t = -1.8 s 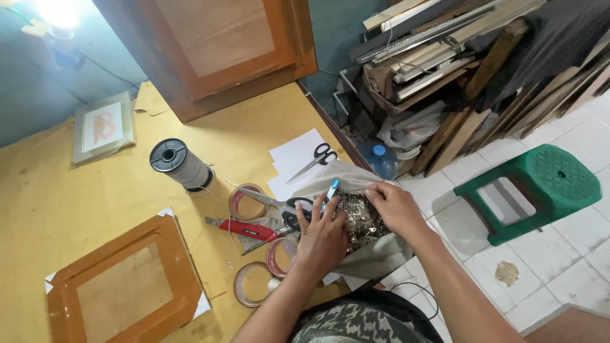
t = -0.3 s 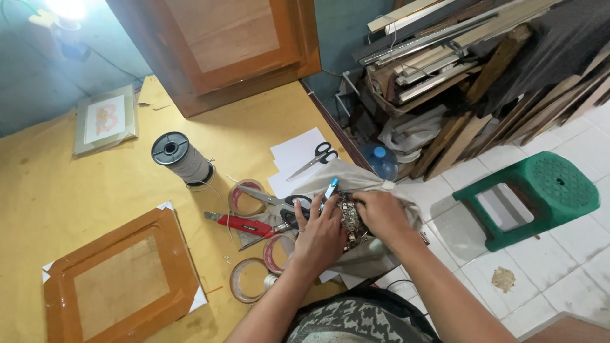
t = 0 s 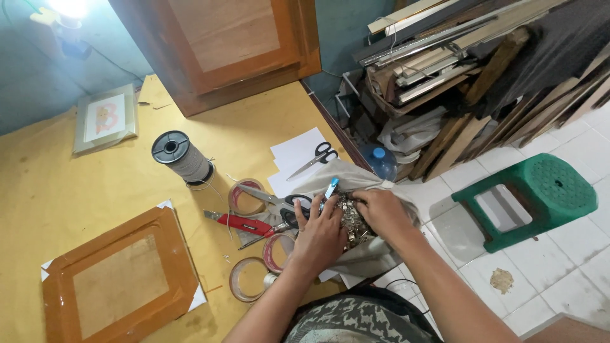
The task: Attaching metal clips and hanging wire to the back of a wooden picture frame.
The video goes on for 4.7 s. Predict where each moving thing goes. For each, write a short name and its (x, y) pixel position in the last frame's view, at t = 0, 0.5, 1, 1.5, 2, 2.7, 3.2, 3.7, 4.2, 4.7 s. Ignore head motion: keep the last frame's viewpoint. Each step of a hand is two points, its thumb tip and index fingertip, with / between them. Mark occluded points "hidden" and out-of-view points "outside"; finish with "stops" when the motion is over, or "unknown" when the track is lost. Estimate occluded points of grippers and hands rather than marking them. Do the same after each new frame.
left hand: (344, 229)/(338, 215) (344, 230)/(340, 205) (346, 228)/(334, 197) (346, 230)/(338, 214) (341, 228)/(344, 222) (360, 245)/(360, 219) (361, 243)/(348, 238) (362, 249)/(362, 226) (360, 252)/(356, 238) (361, 248)/(353, 239)
right hand: (360, 205)/(350, 198) (358, 203)/(364, 211) (374, 202)/(364, 195) (363, 208)/(356, 204) (364, 230)/(360, 224) (387, 228)/(393, 229) (391, 224)/(387, 219) (379, 230)/(366, 226) (389, 246)/(387, 246) (395, 231)/(389, 231)

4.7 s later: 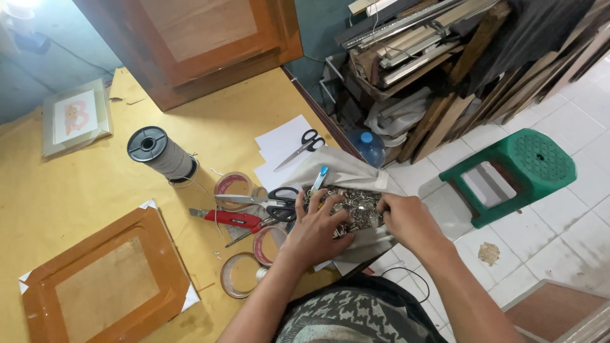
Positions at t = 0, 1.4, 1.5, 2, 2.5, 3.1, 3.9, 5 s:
left hand: (353, 235)/(345, 226) (347, 236)/(334, 234) (348, 244)/(333, 238) (351, 253)/(350, 216) (350, 250)/(341, 236) (351, 247)/(346, 204) (353, 249)/(339, 231) (331, 246)/(319, 225)
right hand: (386, 216)/(380, 216) (364, 218)/(360, 214) (372, 241)/(362, 236) (371, 241)/(364, 242) (367, 224)/(366, 225) (370, 209)/(366, 199) (378, 243)/(372, 245) (339, 225)/(340, 214)

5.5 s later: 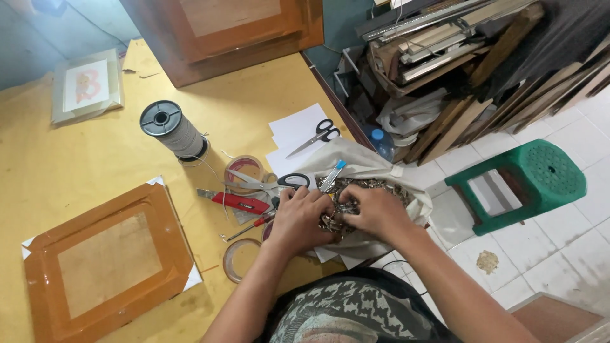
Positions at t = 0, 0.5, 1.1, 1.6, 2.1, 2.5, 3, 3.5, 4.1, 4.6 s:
white bag of metal clips: (368, 203) (362, 203) (361, 201) (357, 202) (358, 205) (362, 204) (359, 204) stops
left hand: (338, 237)/(325, 214) (335, 238)/(338, 207) (326, 213)/(326, 201) (328, 219)/(324, 212) (328, 221)/(326, 211) (331, 221)/(327, 210) (328, 217)/(326, 204) (327, 212)/(324, 204) (318, 205)/(322, 201) (316, 204)/(321, 202)
right hand: (344, 218)/(343, 203) (367, 198)/(357, 195) (350, 202)/(340, 193) (368, 208)/(359, 194) (355, 207)/(358, 207) (349, 216)/(349, 219) (346, 205)/(349, 207) (365, 190)/(363, 200) (340, 208)/(334, 202) (362, 194)/(354, 197)

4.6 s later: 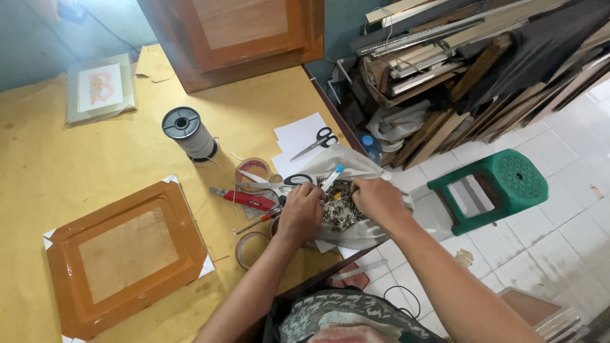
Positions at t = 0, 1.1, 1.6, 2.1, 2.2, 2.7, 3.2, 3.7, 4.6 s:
left hand: (318, 202)/(323, 200) (319, 203)/(324, 198) (324, 206)/(322, 211) (324, 205)/(323, 202) (326, 207)/(326, 198) (329, 201)/(327, 199) (317, 202)/(323, 197) (314, 199)/(315, 185) (315, 206)/(323, 206)
right hand: (359, 193)/(352, 196) (339, 208)/(327, 203) (337, 206)/(325, 200) (338, 198)/(337, 195) (338, 199)/(337, 198) (338, 213)/(331, 199) (345, 201)/(337, 196) (348, 197)/(335, 191) (360, 193)/(353, 187)

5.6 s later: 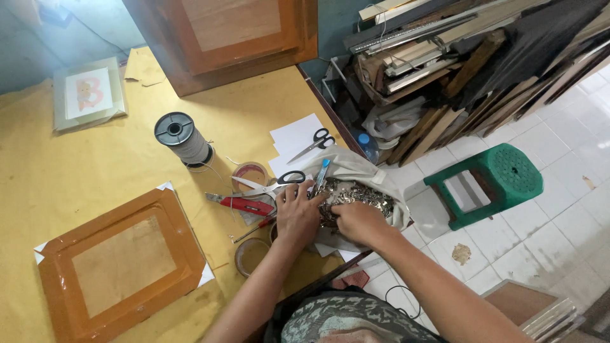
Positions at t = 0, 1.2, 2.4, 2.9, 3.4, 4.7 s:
right hand: (342, 219)/(331, 213) (359, 199)/(354, 189) (354, 217)/(346, 203) (349, 197)/(348, 193) (349, 198)/(348, 191) (381, 225)/(384, 224)

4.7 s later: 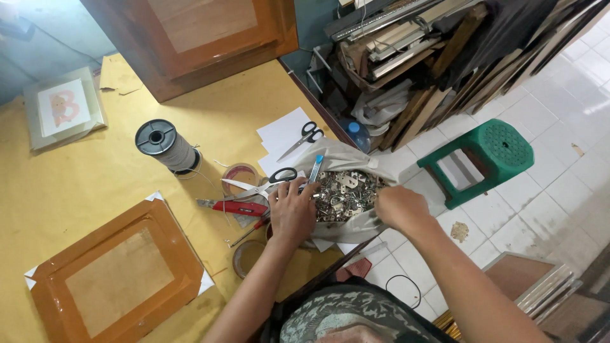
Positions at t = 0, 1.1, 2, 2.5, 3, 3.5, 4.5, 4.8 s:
white bag of metal clips: (343, 195) (357, 194) (357, 195) (353, 194) stops
left hand: (311, 203)/(317, 187) (360, 199)/(368, 192) (338, 200)/(358, 186) (340, 200)/(352, 194) (348, 207)/(335, 204) (340, 202)/(352, 189) stops
right hand: (377, 215)/(381, 213) (367, 227)/(365, 224) (365, 226)/(359, 221) (377, 200)/(376, 193) (382, 192)/(374, 191) (358, 205)/(349, 202) (375, 187)/(375, 185) (373, 187)/(373, 186)

